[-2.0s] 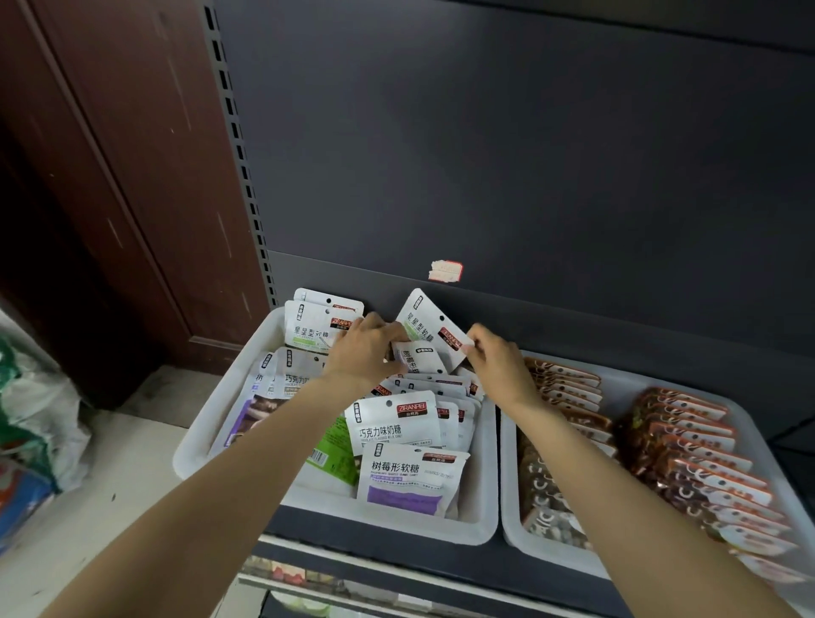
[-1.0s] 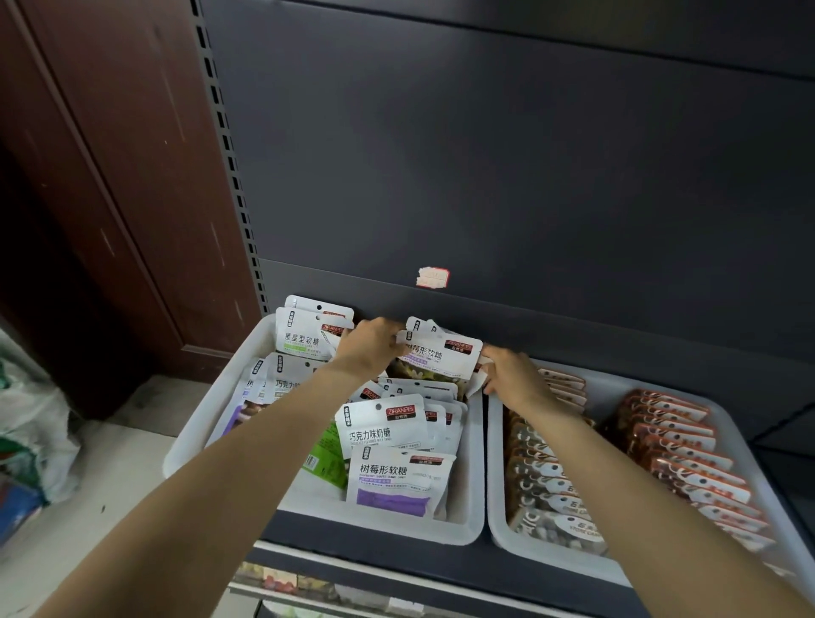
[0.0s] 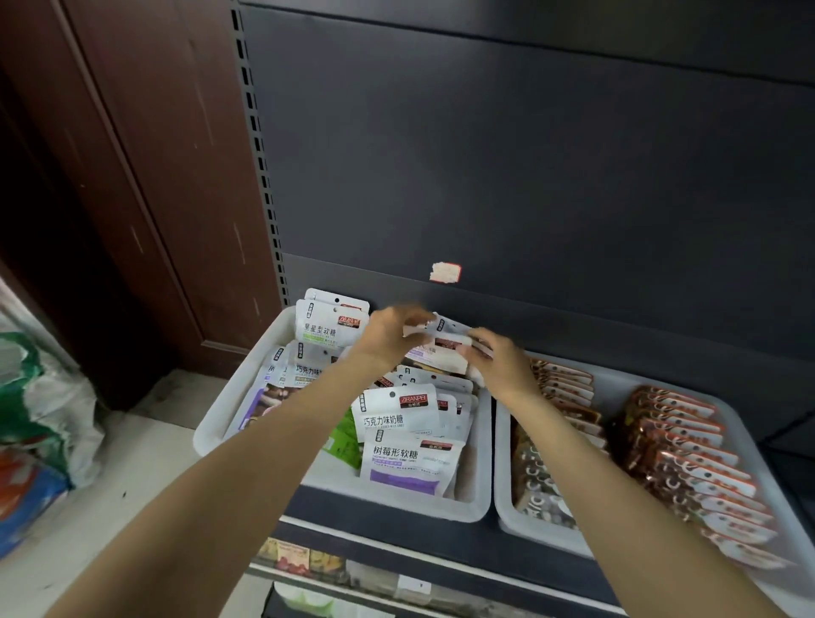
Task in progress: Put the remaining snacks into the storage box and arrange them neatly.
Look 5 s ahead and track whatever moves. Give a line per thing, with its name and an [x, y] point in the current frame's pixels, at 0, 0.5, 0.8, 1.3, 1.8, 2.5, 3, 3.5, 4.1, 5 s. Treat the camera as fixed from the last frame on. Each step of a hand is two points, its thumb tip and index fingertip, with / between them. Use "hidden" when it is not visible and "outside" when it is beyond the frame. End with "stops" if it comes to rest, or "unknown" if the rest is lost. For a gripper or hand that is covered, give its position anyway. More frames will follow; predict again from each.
white and purple candy pouch: [437, 354] [433, 351] [441, 349] [460, 358] [463, 361] hidden hidden hidden hidden hidden
white and green candy pouch: [343, 437] [341, 392] [385, 320] [404, 326] [399, 332] [429, 358] [438, 359] hidden hidden hidden
chocolate candy pouch with olive panel: hidden hidden [341, 429] [341, 429] [341, 429] [341, 431] [366, 358] [392, 348] [421, 369] hidden
chocolate candy pouch with pink cup picture: hidden hidden [309, 421] [309, 421] [309, 421] [309, 421] [309, 421] [309, 421] [309, 421] [272, 402]
left hand: [423, 335]/[430, 318] [345, 348]/[340, 334] [369, 303]/[365, 303] [391, 322]/[382, 319] [403, 309]/[395, 309] [359, 386]/[354, 358] [358, 330]/[362, 317] [382, 322]/[386, 320] [348, 357]/[356, 345] [257, 380]/[272, 323]
right hand: [457, 347]/[460, 337] [456, 343]/[458, 323] [475, 341]/[466, 330] [479, 355]/[478, 343] [476, 343]/[471, 338] [460, 368]/[447, 355] [477, 350]/[466, 343] [450, 353]/[445, 319] [463, 367]/[453, 371] [294, 363]/[303, 342]

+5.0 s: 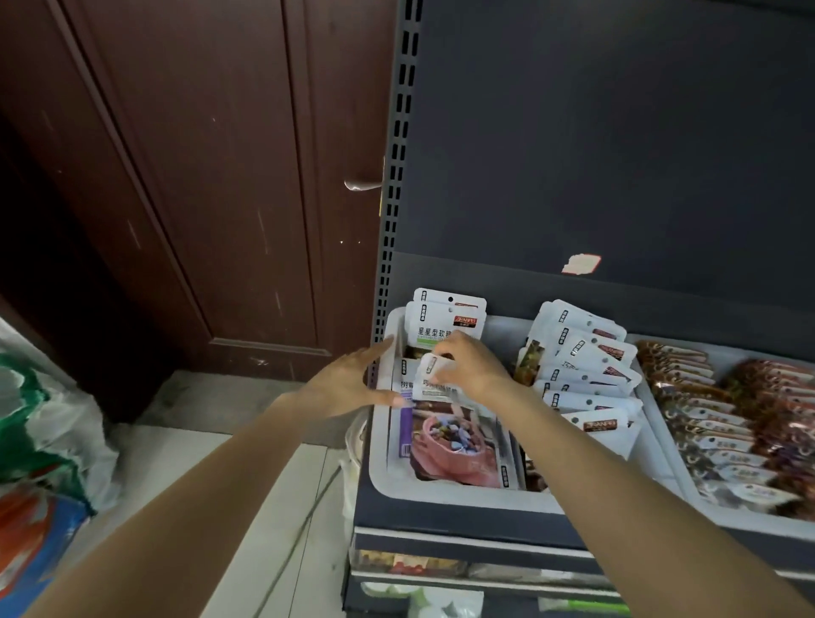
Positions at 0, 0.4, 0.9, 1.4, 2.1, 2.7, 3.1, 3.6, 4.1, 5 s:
chocolate candy pouch with pink cup picture: [451, 427] [456, 428] [463, 391] [461, 426] [490, 448] [515, 469] [516, 472] [502, 462] [507, 468] hidden
white and green candy pouch: hidden hidden hidden [513, 438] [513, 438] [507, 451] [511, 455] [492, 425] [510, 451] [515, 465]
white and purple candy pouch: hidden hidden hidden hidden hidden [529, 401] [517, 404] [648, 408] [648, 408] [628, 443]
left hand: [407, 401]/[394, 333] [405, 401]/[392, 332] [405, 393]/[390, 335] [474, 379]/[463, 317] [502, 397]/[502, 350] [510, 431]/[484, 400] [514, 424]/[478, 407] [503, 394]/[463, 339] [515, 423]/[468, 402] [525, 453]/[469, 426]
right hand: [431, 376]/[429, 350] [419, 396]/[421, 364] [461, 335]/[475, 325] [462, 362]/[467, 339] [525, 352]/[521, 323] [494, 358]/[479, 321] [472, 394]/[469, 375] [469, 373]/[465, 375] [461, 371]/[449, 347] [456, 391]/[446, 373]

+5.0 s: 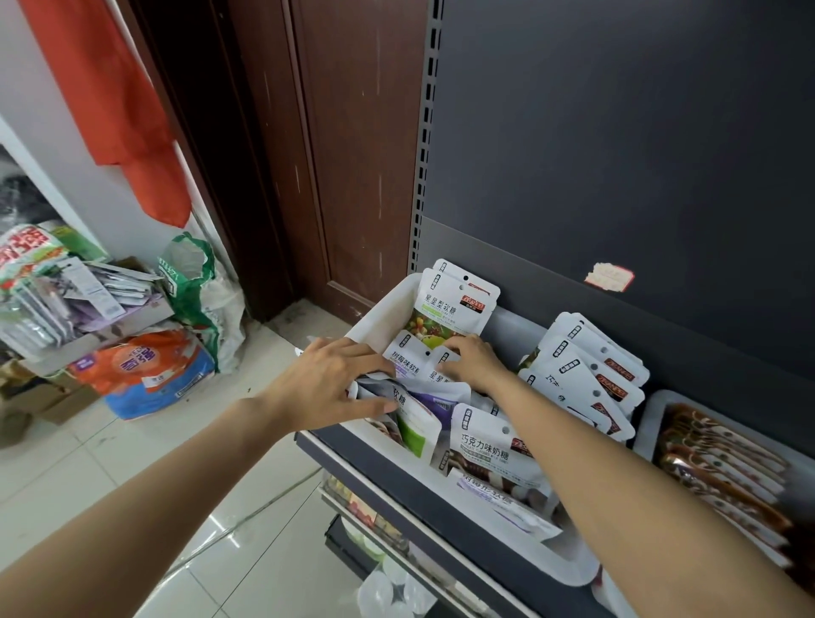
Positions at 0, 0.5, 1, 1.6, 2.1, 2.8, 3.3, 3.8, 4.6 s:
white and green candy pouch: [415, 427] [414, 427] [414, 427] [433, 427] [419, 435] [425, 432] [424, 436] [423, 436] [432, 431]
left hand: [399, 400]/[395, 375] [396, 399]/[396, 374] [395, 400]/[397, 373] [429, 380]/[425, 345] [409, 399]/[409, 375] [420, 397]/[418, 360] [418, 394]/[427, 356] [420, 398]/[427, 357] [431, 381]/[429, 342]
right hand: [436, 364]/[440, 348] [433, 373]/[438, 353] [438, 358]/[432, 349] [449, 324]/[445, 315] [414, 370]/[421, 330] [408, 332]/[404, 326] [472, 353]/[467, 334] [475, 349]/[471, 340] [488, 342]/[482, 316]

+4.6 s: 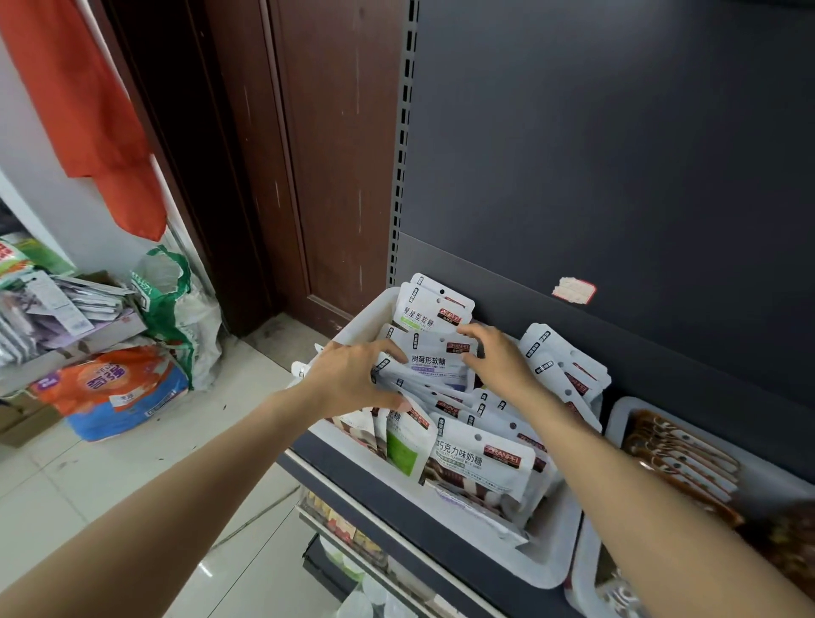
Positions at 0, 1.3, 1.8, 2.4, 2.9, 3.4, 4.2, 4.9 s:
star gummy pouch with green fruit picture: [432, 313] [432, 313] [432, 313] [422, 331] [448, 340] [467, 329] [467, 329] [462, 335]
white and purple milk candy pouch: hidden hidden hidden [436, 296] [448, 302] [476, 309] stops
chocolate candy pouch with pink cup picture: hidden [402, 356] [416, 367] [401, 368] [401, 368] [401, 368] [387, 362] [412, 324]
left hand: [407, 392]/[405, 354] [397, 406]/[392, 373] [411, 401]/[405, 332] [395, 422]/[391, 392] [399, 411]/[397, 386] [392, 415]/[391, 377] [384, 418]/[389, 384] [389, 328]/[363, 304]
right hand: [463, 354]/[457, 329] [427, 353]/[429, 341] [409, 354]/[404, 357] [444, 329]/[461, 306] [473, 316]/[479, 308] [400, 358]/[395, 328] [392, 352]/[387, 356] [473, 314]/[470, 315]

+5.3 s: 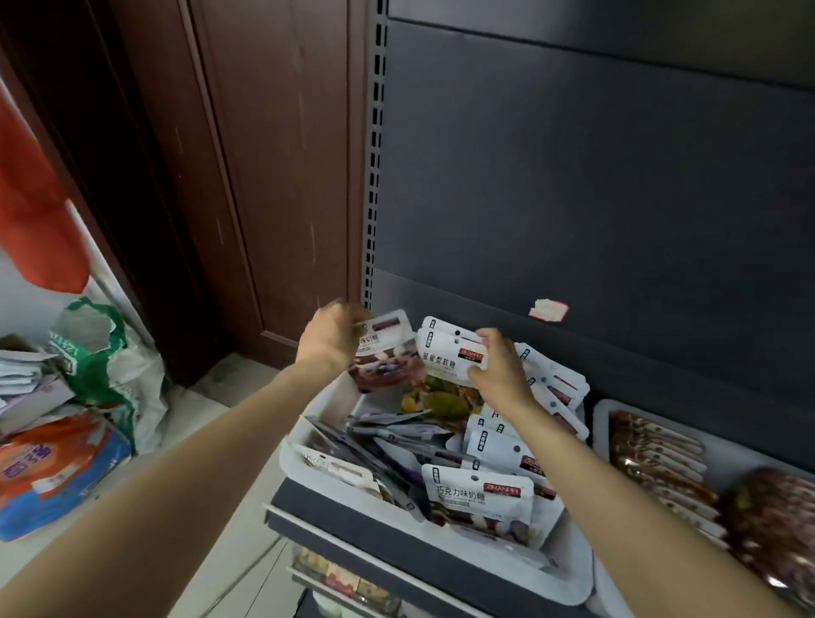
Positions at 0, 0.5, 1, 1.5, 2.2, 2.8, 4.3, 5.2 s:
star gummy pouch with green fruit picture: [450, 367] [444, 367] [410, 363] [433, 363] [445, 364] [437, 372] hidden hidden
white and purple milk candy pouch: [447, 330] [447, 330] [447, 330] [447, 330] [447, 330] [447, 330] [449, 377] [444, 365]
chocolate candy pouch with pink cup picture: [383, 352] [388, 378] [365, 381] [363, 376] [350, 368] [323, 410] [337, 360] [323, 380]
left hand: [354, 322]/[368, 320] [389, 357]/[405, 357] [360, 367]/[378, 368] [360, 361]/[371, 363] [366, 357]/[377, 357] [359, 402]/[381, 410] [358, 354]/[368, 360] [362, 366]/[368, 372]
right hand: [471, 365]/[477, 333] [468, 340]/[460, 340] [451, 345]/[448, 342] [472, 341]/[478, 335] [476, 345]/[466, 334] [479, 364]/[461, 346] [433, 346]/[435, 353] [443, 369]/[427, 347]

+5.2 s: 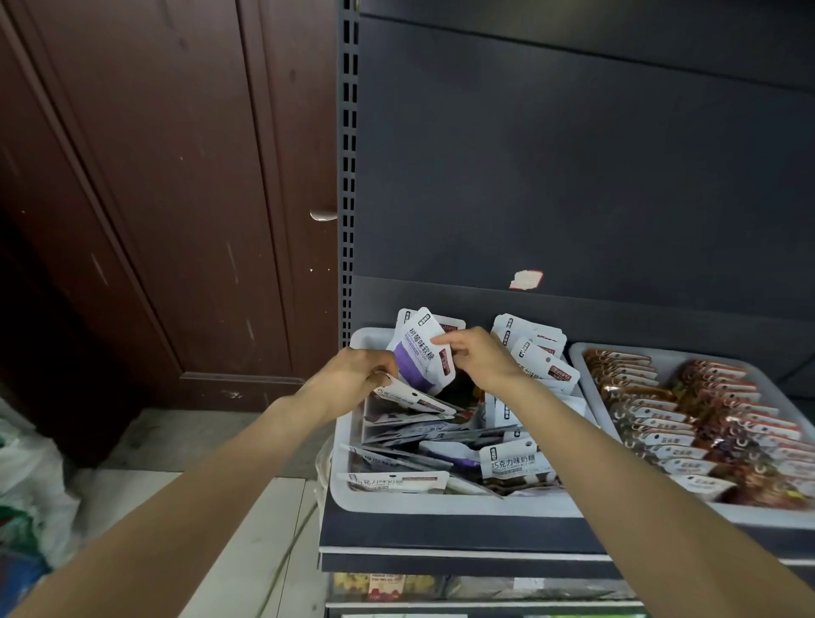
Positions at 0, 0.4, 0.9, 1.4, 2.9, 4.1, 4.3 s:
white and purple milk candy pouch: [422, 353] [416, 347] [433, 353] [409, 323] hidden hidden hidden
chocolate candy pouch with pink cup picture: [413, 398] [409, 397] [410, 389] [409, 370] [408, 373] hidden hidden
left hand: [384, 375]/[391, 380] [377, 376]/[384, 381] [385, 367]/[393, 371] [388, 345]/[373, 298] [393, 415]/[399, 386] [469, 371]/[451, 324] [445, 362]/[451, 336]
right hand: [457, 356]/[433, 339] [434, 336]/[442, 334] [438, 342]/[436, 349] [457, 339]/[466, 313] [443, 357]/[432, 352] [465, 335]/[458, 339] [467, 341]/[457, 322]

